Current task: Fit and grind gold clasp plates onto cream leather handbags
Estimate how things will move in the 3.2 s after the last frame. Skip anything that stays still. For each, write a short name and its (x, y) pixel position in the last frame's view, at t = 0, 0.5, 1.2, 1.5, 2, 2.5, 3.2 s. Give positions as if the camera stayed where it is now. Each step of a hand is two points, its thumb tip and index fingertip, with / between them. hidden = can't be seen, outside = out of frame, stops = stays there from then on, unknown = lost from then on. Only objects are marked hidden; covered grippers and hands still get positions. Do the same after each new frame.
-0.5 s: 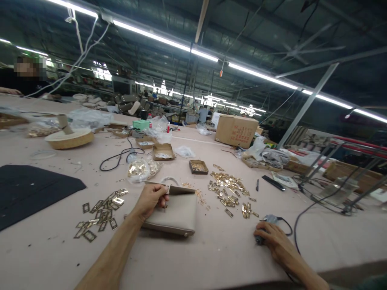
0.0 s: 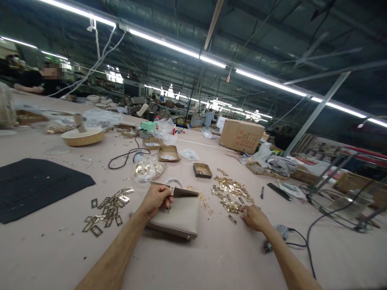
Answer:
cream leather handbag: (175, 213) (175, 212) (174, 214) (175, 213) (177, 215) (188, 212) (185, 212)
gold clasp plate: hidden (245, 208) (226, 210) (201, 184) (175, 188) (190, 183) (190, 183)
left hand: (175, 189)/(171, 197) (174, 189)/(171, 197) (174, 189)/(172, 196) (173, 188)/(173, 192) (176, 192)/(174, 196) (190, 188)/(186, 190) (184, 192)/(182, 192)
right hand: (245, 214)/(243, 208) (247, 208)/(244, 208) (227, 209)/(226, 211) (204, 183)/(203, 181) (177, 188)/(178, 189) (191, 186)/(189, 180) (192, 182)/(191, 180)

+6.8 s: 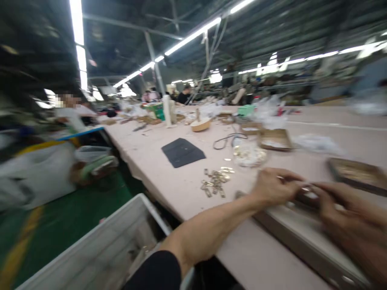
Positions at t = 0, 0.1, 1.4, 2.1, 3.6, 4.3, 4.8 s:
cream leather handbag: (302, 234) (297, 228) (312, 238) (322, 243) (321, 243) (323, 243) (323, 239)
gold clasp plate: (309, 191) (304, 183) (307, 190) (320, 192) (317, 192) (319, 195) (328, 201)
left hand: (308, 185)/(311, 186) (311, 183)/(314, 184) (314, 191)/(314, 197) (322, 202)/(323, 199) (317, 201)/(323, 206) (322, 206)/(320, 210) (284, 172)/(281, 174)

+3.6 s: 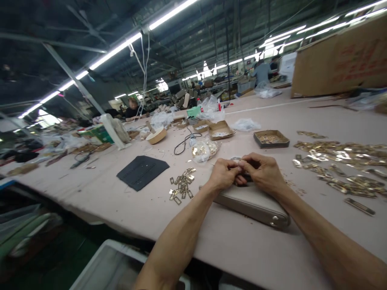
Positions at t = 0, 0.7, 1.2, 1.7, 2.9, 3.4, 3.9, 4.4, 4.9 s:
cream leather handbag: (251, 201) (252, 200) (251, 197) (255, 198) hidden hidden hidden (241, 193) (243, 193)
gold clasp plate: (240, 164) (241, 167) (247, 168) (251, 169) hidden hidden hidden hidden hidden
gold rectangular clasp backing frame: hidden hidden hidden (179, 189) hidden hidden hidden (236, 160) (238, 159)
left hand: (243, 171)/(246, 173) (245, 173)/(245, 176) (218, 159)/(217, 161) (186, 195)/(185, 194) unknown
right hand: (240, 163)/(240, 164) (240, 162)/(241, 167) (246, 161)/(246, 165) (251, 161)/(249, 166) unknown

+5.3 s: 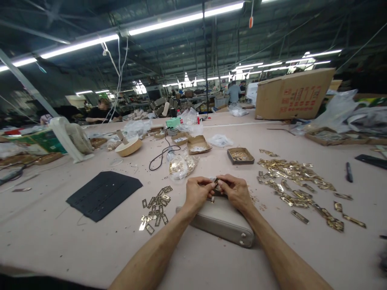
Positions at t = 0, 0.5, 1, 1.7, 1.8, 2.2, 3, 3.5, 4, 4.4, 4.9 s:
left hand: (216, 184)/(214, 184) (216, 186)/(220, 194) (220, 190)/(219, 188) (219, 191)/(220, 190) (219, 190)/(219, 191) (218, 190)/(218, 192) (218, 190)/(218, 191) stops

